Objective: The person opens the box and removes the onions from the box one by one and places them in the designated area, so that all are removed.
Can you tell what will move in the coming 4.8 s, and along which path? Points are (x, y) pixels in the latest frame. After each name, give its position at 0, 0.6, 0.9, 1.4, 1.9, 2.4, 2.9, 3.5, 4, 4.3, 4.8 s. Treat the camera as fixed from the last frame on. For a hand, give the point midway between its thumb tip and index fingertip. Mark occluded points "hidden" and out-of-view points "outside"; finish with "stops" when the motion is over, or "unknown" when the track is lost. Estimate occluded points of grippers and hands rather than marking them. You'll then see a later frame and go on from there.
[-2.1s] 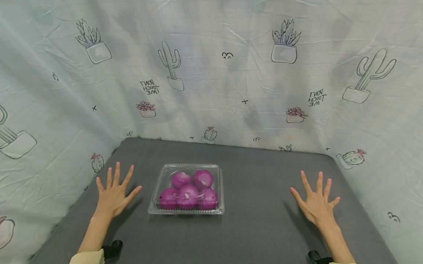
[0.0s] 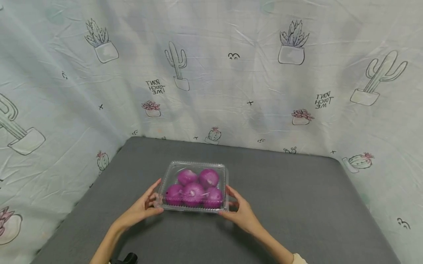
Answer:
right hand: (221, 200) (222, 201) (222, 204) (221, 203) (222, 202) (224, 202) (223, 204) (223, 205) (223, 206) (222, 209) (223, 206)

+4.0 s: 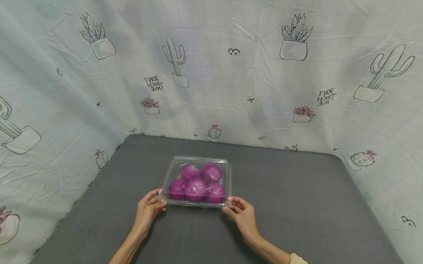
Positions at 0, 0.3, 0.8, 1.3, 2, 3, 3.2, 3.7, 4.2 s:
right hand: (223, 205) (223, 209) (224, 205) (225, 200) (225, 203) (227, 197) (229, 187) (232, 152) (231, 132)

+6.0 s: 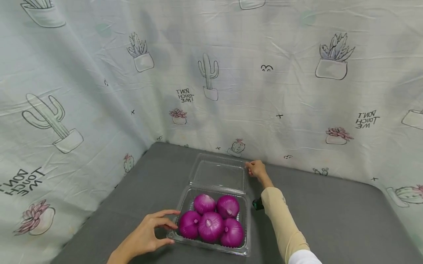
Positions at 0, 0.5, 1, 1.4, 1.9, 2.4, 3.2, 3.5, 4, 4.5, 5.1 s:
purple onion: (232, 233) (232, 233) (232, 233) (232, 233) (232, 233) (232, 233) (228, 230) (230, 229) (245, 211) (257, 216) (270, 224)
right hand: (245, 167) (267, 168) (253, 188) (245, 206) (252, 226) (237, 227) (221, 230) (223, 229) (242, 211) (255, 215) (260, 224)

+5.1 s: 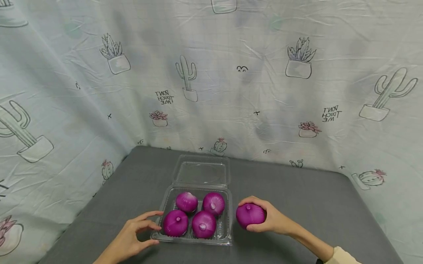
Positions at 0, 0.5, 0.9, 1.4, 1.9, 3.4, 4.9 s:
purple onion: (251, 216) (258, 210) (256, 221) (257, 220) (258, 218) (245, 172) (244, 173)
left hand: (157, 239) (157, 239) (157, 239) (157, 239) (156, 238) (156, 227) (156, 234)
right hand: (242, 218) (250, 215) (247, 221) (248, 225) (250, 220) (237, 172) (238, 173)

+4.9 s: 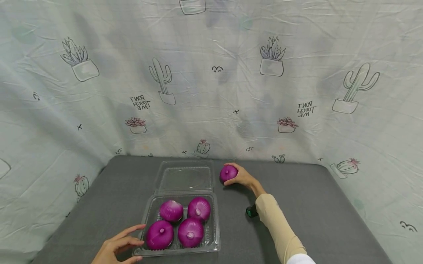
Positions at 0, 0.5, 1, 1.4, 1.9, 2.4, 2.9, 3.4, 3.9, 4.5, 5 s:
right hand: (223, 175) (223, 174) (225, 173) (225, 172) (231, 169) (247, 162) (245, 172) (235, 186) (219, 207) (214, 209) (202, 210)

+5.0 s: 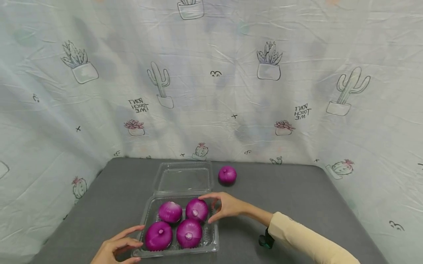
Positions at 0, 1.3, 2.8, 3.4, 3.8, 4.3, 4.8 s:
purple onion: (197, 210) (195, 210) (229, 205) (236, 220) (236, 228) (235, 223) (234, 223)
right hand: (201, 212) (194, 212) (218, 209) (228, 225) (230, 232) (228, 225) (232, 224)

